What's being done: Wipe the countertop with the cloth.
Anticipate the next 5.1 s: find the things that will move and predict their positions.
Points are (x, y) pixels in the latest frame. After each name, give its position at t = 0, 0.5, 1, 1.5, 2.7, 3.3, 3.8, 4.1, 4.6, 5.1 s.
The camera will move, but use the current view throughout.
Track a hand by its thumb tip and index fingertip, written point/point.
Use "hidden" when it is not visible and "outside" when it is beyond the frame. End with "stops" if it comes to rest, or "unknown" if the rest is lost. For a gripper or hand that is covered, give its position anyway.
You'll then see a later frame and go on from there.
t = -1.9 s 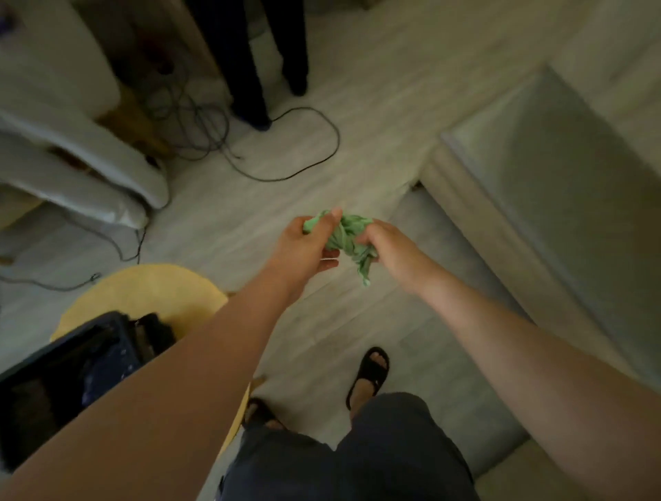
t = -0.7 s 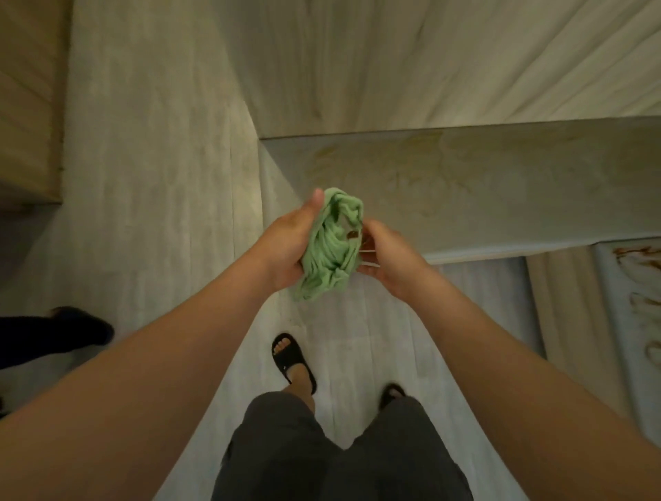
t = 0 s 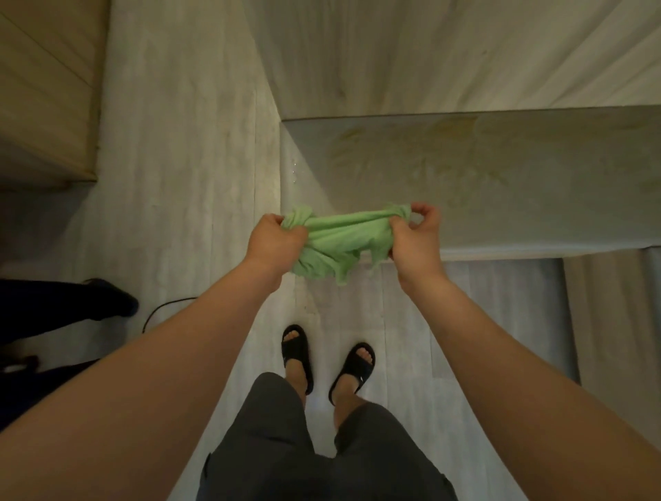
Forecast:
green cloth: (344, 239) (320, 248) (302, 245) (282, 246) (316, 231) (310, 178) (312, 148) (313, 139) (353, 131) (350, 174)
left hand: (300, 227)/(293, 226) (268, 207)/(270, 217) (261, 228)/(271, 222) (269, 251)/(290, 243) (310, 239)/(302, 239) (304, 180)/(296, 179) (305, 146)/(298, 136) (310, 140)/(307, 123) (351, 135)/(353, 118) (349, 180)/(348, 160)
right hand: (396, 219)/(408, 206) (374, 226)/(365, 214) (335, 239)/(336, 213) (298, 258)/(306, 209) (318, 239)/(325, 236) (310, 181)/(315, 176) (310, 153)/(316, 145) (311, 152)/(313, 137) (357, 135)/(365, 117) (353, 185)/(359, 166)

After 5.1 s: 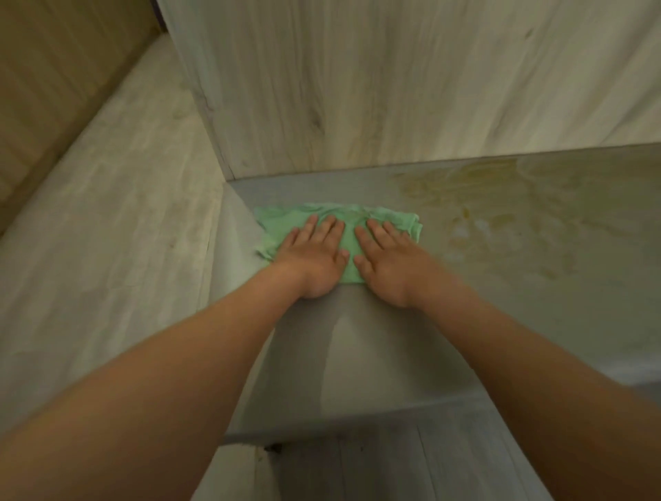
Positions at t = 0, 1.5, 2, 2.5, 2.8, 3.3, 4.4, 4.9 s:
green cloth: (345, 238) (327, 268) (353, 345) (403, 330) (287, 319) (257, 238) (354, 277) (403, 207)
left hand: (346, 247)/(339, 217) (254, 241)/(244, 230) (264, 254)/(242, 233) (264, 253)/(244, 232) (172, 231)/(199, 247) (175, 253)/(194, 274) (284, 231)/(266, 231) (337, 206)/(324, 206)
right hand: (355, 254)/(360, 225) (292, 272)/(334, 227) (310, 323)/(366, 286) (354, 306)/(397, 268) (230, 309)/(285, 257) (211, 234)/(241, 195) (314, 277)/(321, 232) (367, 194)/(386, 172)

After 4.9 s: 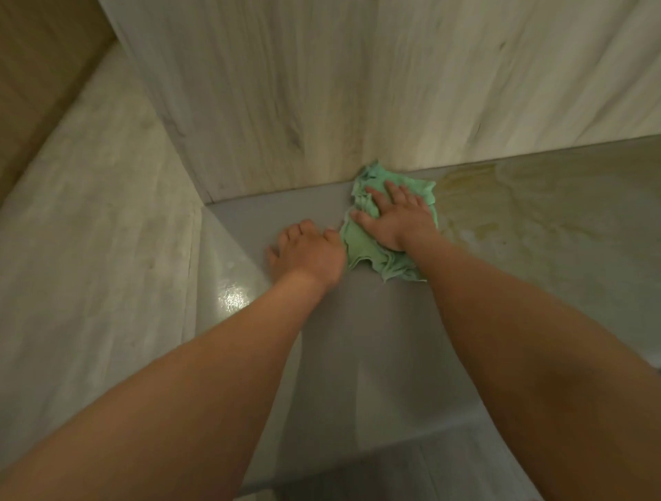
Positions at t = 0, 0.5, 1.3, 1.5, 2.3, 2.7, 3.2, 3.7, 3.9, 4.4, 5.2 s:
green cloth: (389, 222) (411, 211) (444, 278) (470, 249) (482, 351) (601, 334) (520, 224) (484, 194) (437, 207) (465, 198) (460, 228)
left hand: (324, 229)/(310, 228) (340, 240)/(318, 217) (339, 243)/(320, 221) (342, 246)/(318, 222) (397, 277)/(378, 247) (406, 251)/(379, 234) (401, 243)/(383, 221) (401, 245)/(382, 220) (401, 244)/(382, 220) (402, 245)/(383, 220) (394, 242)/(384, 218)
right hand: (352, 212)/(370, 187) (383, 192)/(396, 174) (415, 265)/(420, 229) (434, 231)/(456, 207) (444, 337)/(469, 290) (566, 311)/(591, 278) (484, 202)/(535, 183) (467, 172)/(472, 168) (419, 193)/(413, 183) (441, 171)/(453, 167) (435, 215)/(436, 193)

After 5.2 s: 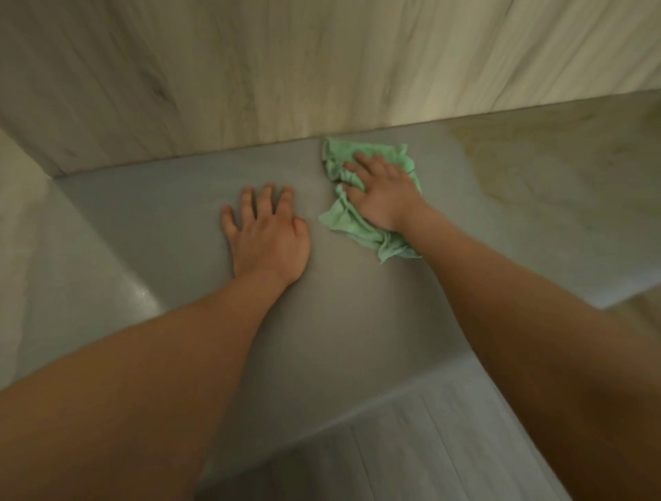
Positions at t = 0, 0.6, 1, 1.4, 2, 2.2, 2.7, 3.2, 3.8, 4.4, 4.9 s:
green cloth: (372, 198) (392, 237) (404, 158) (346, 198) (205, 357) (322, 292) (224, 277) (265, 382) (526, 283) (509, 287) (578, 104)
left hand: (294, 216)/(284, 188) (281, 209)/(281, 197) (301, 219)/(283, 198) (302, 216)/(287, 195) (103, 240)/(122, 244) (94, 236)/(111, 252) (42, 202)/(65, 230) (95, 235)/(105, 253) (429, 240)/(405, 238) (480, 250)/(450, 231) (558, 56)/(567, 61)
right hand: (343, 184)/(346, 160) (361, 222)/(370, 191) (376, 130)/(415, 121) (307, 182)/(322, 155) (160, 370)/(158, 314) (274, 270)/(304, 234) (164, 262)/(194, 218) (228, 420)/(209, 353) (510, 292)/(481, 240) (517, 236)/(501, 201) (603, 83)/(635, 70)

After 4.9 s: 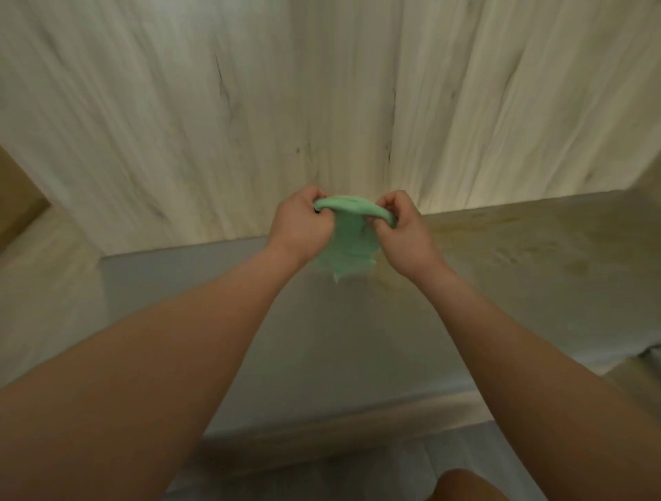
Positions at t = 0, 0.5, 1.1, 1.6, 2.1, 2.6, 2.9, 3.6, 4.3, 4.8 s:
green cloth: (349, 233) (359, 340) (389, 340) (366, 334) (391, 312) (419, 260) (410, 239) (391, 242) (406, 249) (342, 302)
left hand: (325, 209)/(327, 212) (350, 379)/(346, 382) (319, 307)/(311, 320) (299, 293)/(297, 293) (325, 289)/(313, 280) (321, 296)/(307, 257) (322, 303)/(309, 259) (321, 300)/(309, 257) (322, 297)/(311, 256) (306, 299)/(291, 264)
right hand: (374, 219)/(379, 215) (379, 341)/(392, 348) (366, 352)/(366, 315) (330, 324)/(345, 296) (359, 306)/(365, 279) (392, 246)/(418, 226) (398, 220)/(413, 218) (378, 226)/(392, 221) (383, 239)/(394, 224) (317, 308)/(312, 286)

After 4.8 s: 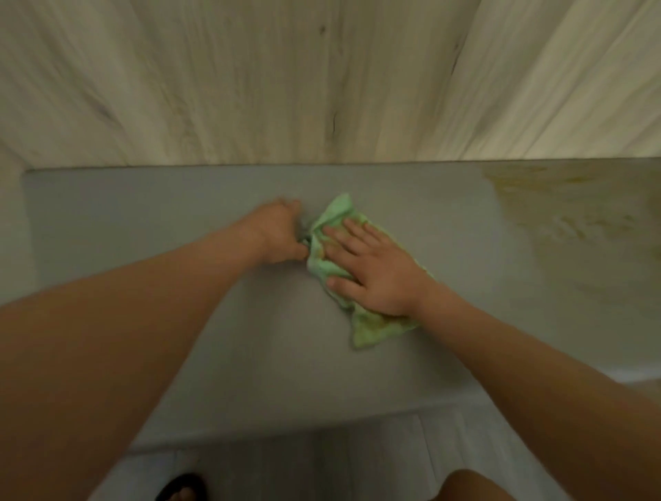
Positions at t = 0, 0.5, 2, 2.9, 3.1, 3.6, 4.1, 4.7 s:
green cloth: (365, 271) (342, 202) (637, 314) (570, 253) (498, 246) (500, 211) (553, 184) (506, 200)
left hand: (315, 259)/(295, 209) (282, 266)/(247, 214) (456, 242)/(439, 226) (458, 234)/(437, 234) stops
right hand: (332, 277)/(323, 243) (309, 189)/(326, 168) (609, 291)/(631, 269) (549, 227)/(570, 215) (479, 240)/(474, 213) (479, 198)/(483, 180) (547, 159)/(552, 163) (503, 189)/(504, 173)

